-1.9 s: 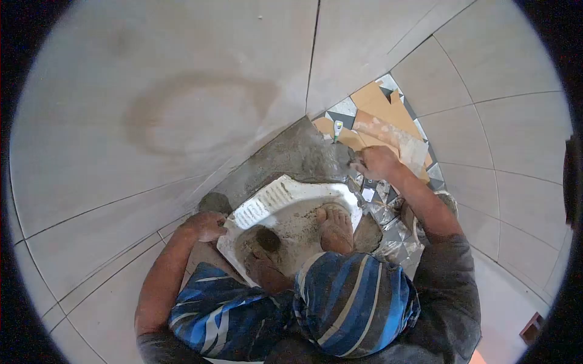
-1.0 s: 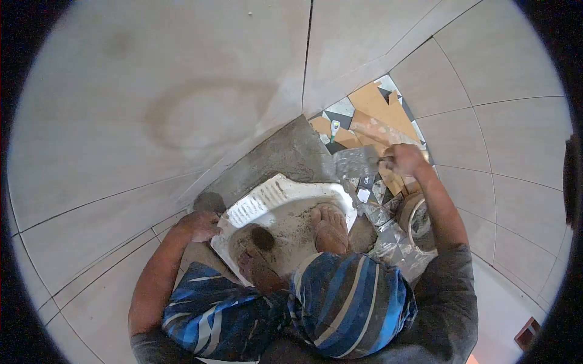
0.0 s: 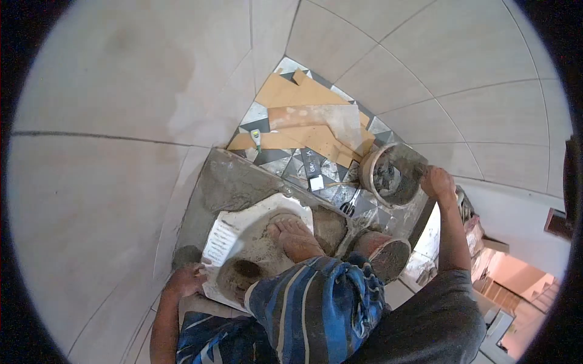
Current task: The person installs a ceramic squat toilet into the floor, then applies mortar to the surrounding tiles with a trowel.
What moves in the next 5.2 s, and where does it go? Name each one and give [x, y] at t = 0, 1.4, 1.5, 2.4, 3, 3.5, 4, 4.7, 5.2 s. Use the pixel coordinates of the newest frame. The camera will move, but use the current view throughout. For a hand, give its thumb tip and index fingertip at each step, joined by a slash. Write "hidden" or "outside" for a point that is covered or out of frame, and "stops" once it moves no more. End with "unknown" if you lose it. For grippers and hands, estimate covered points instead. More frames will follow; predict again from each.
metal trowel with wooden handle: [408, 166] [398, 187] [398, 187] [398, 187] [398, 187] [402, 175] [403, 176] [412, 184] [345, 126]
L-shaped cut ceramic tile: [323, 119] [321, 115] [321, 115] [337, 99] [312, 190] [309, 181] [322, 189] [326, 187] [333, 190]
left hand: [209, 277]/[206, 269] [203, 291]/[196, 282] [201, 290]/[195, 281] [224, 258]/[221, 247] [275, 163]/[315, 152] [280, 162]/[313, 146] [302, 166]/[330, 158] [300, 162]/[331, 157] [302, 160]/[343, 151]
right hand: [423, 178]/[429, 176] [330, 144]/[359, 122] [332, 142]/[361, 122] [366, 109]/[371, 112] [342, 253]/[342, 236] [402, 193]/[402, 192] [393, 198]/[393, 194] [413, 210]/[412, 211] [359, 154]/[362, 141]

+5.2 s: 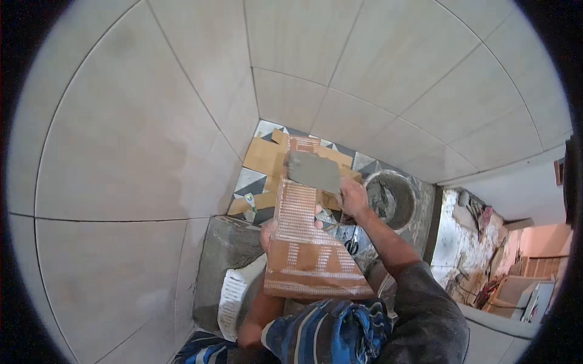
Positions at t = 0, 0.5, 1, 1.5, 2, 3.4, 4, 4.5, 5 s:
metal trowel with wooden handle: [319, 174] [363, 134] [320, 158] [322, 145] [329, 100] [310, 244] [308, 154] [302, 213] [326, 275]
L-shaped cut ceramic tile: [302, 237] [287, 233] [289, 232] [290, 228] [290, 223] [292, 234] [292, 226] [292, 233] [293, 234]
left hand: [271, 218]/[305, 202] [251, 219]/[287, 197] [258, 220]/[287, 204] [254, 224]/[290, 209] [256, 224]/[292, 209] [258, 217]/[288, 207] [261, 217]/[281, 210] [258, 215]/[291, 205] [266, 223]/[292, 210]
right hand: [338, 195]/[337, 183] [366, 182]/[367, 171] [347, 168]/[355, 174] [353, 150]/[362, 150] [350, 106]/[360, 107] [338, 243]/[347, 243] [336, 156]/[343, 171] [331, 205]/[344, 213] [354, 265]/[360, 264]

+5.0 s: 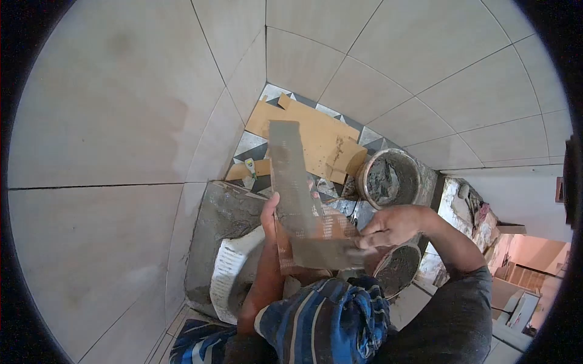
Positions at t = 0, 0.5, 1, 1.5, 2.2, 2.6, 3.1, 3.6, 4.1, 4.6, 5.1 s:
metal trowel with wooden handle: [332, 253] [349, 205] [341, 206] [331, 207] [339, 231] [344, 242] [385, 189] [359, 219] [346, 255] [354, 218] [382, 222]
L-shaped cut ceramic tile: [300, 206] [281, 203] [277, 202] [284, 201] [285, 200] [290, 210] [280, 204] [300, 192] [318, 185] [309, 184] [313, 186]
left hand: [271, 192]/[300, 180] [249, 192]/[277, 172] [242, 193]/[274, 173] [252, 188]/[283, 171] [250, 186]/[281, 169] [258, 200]/[287, 176] [246, 205]/[278, 173] [282, 195]/[302, 172] [302, 189]/[318, 171] [296, 195]/[315, 171] [298, 190]/[315, 166]
right hand: [363, 246]/[367, 244] [374, 202]/[379, 216] [364, 203]/[368, 216] [352, 205]/[357, 217] [375, 231]/[377, 230] [382, 236]/[388, 229] [414, 203]/[420, 202] [387, 246]/[386, 245] [381, 269]/[383, 273] [384, 235]/[384, 235] [405, 242]/[402, 253]

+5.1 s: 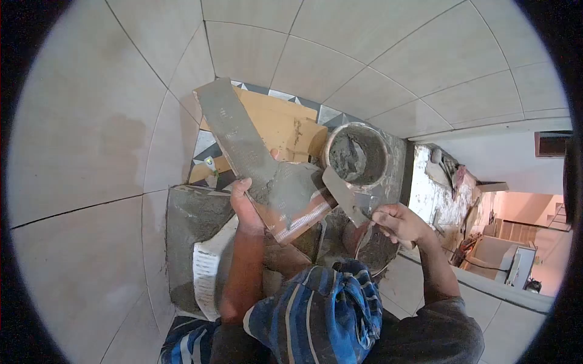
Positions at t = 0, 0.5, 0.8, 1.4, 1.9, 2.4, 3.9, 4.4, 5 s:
metal trowel with wooden handle: [347, 198] [314, 229] [327, 193] [367, 195] [322, 236] [348, 207] [303, 213] [314, 206] [294, 208]
left hand: [248, 179]/[264, 152] [245, 179]/[260, 151] [244, 179]/[257, 150] [259, 178]/[271, 151] [254, 179]/[270, 154] [245, 180]/[259, 155] [235, 169]/[258, 149] [226, 164]/[261, 148] [225, 166]/[261, 153]
right hand: [376, 216]/[375, 228] [350, 239]/[354, 239] [359, 212]/[362, 209] [395, 215]/[398, 223] [357, 243]/[364, 247] [380, 213]/[387, 209] [338, 225]/[349, 230] [354, 213]/[361, 206] [330, 204]/[340, 199]

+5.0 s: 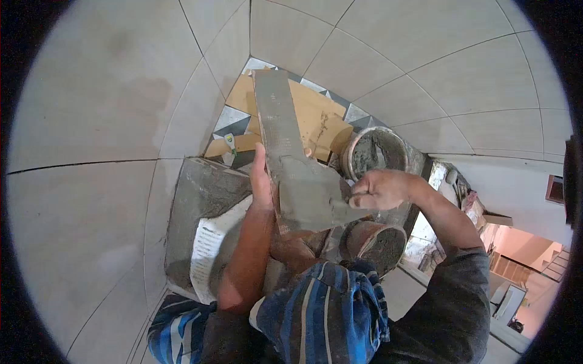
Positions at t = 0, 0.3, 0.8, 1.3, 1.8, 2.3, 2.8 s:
metal trowel with wooden handle: [315, 200] [332, 232] [313, 189] [388, 203] [380, 158] [397, 181] hidden
L-shaped cut ceramic tile: [292, 164] [292, 166] [297, 158] [293, 163] [290, 163] [318, 164] [354, 170]
left hand: [252, 144]/[292, 138] [250, 143]/[291, 136] [261, 137]/[301, 139] [256, 138]/[291, 133] [248, 141]/[285, 136] [267, 137]/[313, 134] [229, 138]/[266, 119]
right hand: [353, 203]/[362, 200] [371, 235]/[382, 232] [349, 194]/[362, 198] [407, 224]/[407, 229] [383, 181]/[381, 170] [355, 226]/[356, 217] [442, 214]/[459, 197]

